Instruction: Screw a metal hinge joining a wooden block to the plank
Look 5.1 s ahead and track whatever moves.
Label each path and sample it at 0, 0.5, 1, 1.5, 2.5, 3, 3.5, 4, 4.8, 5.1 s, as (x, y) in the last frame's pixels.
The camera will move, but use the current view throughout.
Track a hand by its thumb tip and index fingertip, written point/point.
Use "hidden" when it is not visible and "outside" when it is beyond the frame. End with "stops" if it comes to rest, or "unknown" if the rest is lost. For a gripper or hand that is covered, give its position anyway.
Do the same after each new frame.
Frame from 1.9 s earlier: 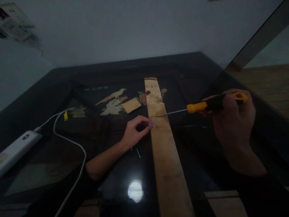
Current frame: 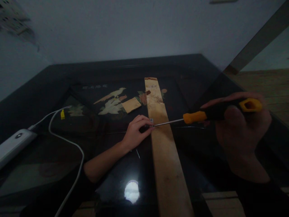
yellow and black screwdriver: (203, 115) (187, 103) (171, 95) (172, 94) (176, 94) (178, 95) (175, 94) (177, 94) stops
small metal screw: (153, 126) (152, 127) (152, 126) (153, 126) (158, 130) (157, 130) stops
left hand: (153, 127)/(155, 126) (153, 128)/(154, 127) (154, 128)/(154, 127) (153, 127)/(155, 126) (151, 127)/(147, 114) stops
right hand: (226, 107)/(230, 100) (191, 95)/(187, 80) (164, 93)/(167, 75) (158, 90)/(166, 72) (162, 89)/(169, 76) (176, 99)/(173, 79) (161, 92)/(172, 71) (174, 96)/(172, 77) (173, 84)/(169, 72) (182, 81)/(173, 76)

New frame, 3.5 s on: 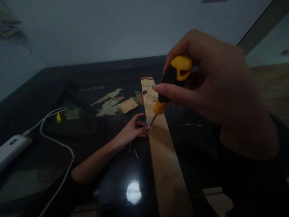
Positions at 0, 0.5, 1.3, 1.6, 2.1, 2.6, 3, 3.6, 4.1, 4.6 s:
yellow and black screwdriver: (167, 92) (168, 92) (169, 92) (168, 93) (171, 96) (169, 94) (167, 92) (165, 93) (164, 95) (164, 97)
right hand: (152, 90)/(163, 69) (164, 93)/(162, 75) (162, 82)/(160, 70) (171, 78)/(163, 73) (182, 87)/(162, 67) (178, 83)/(156, 62) (164, 76)/(158, 68) (171, 80)/(152, 54) (165, 84)/(155, 73) (153, 87)/(155, 72)

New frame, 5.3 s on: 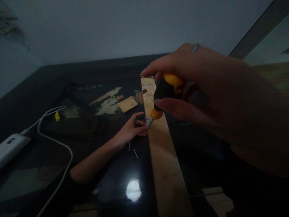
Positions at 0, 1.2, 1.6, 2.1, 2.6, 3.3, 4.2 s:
yellow and black screwdriver: (163, 98) (164, 99) (165, 103) (166, 102) (168, 101) (171, 101) (168, 100)
right hand: (158, 101)/(147, 79) (166, 90)/(153, 70) (147, 86)/(164, 80) (149, 87)/(166, 82) (163, 84)/(168, 85) (161, 82)/(174, 81) (163, 96)/(163, 77)

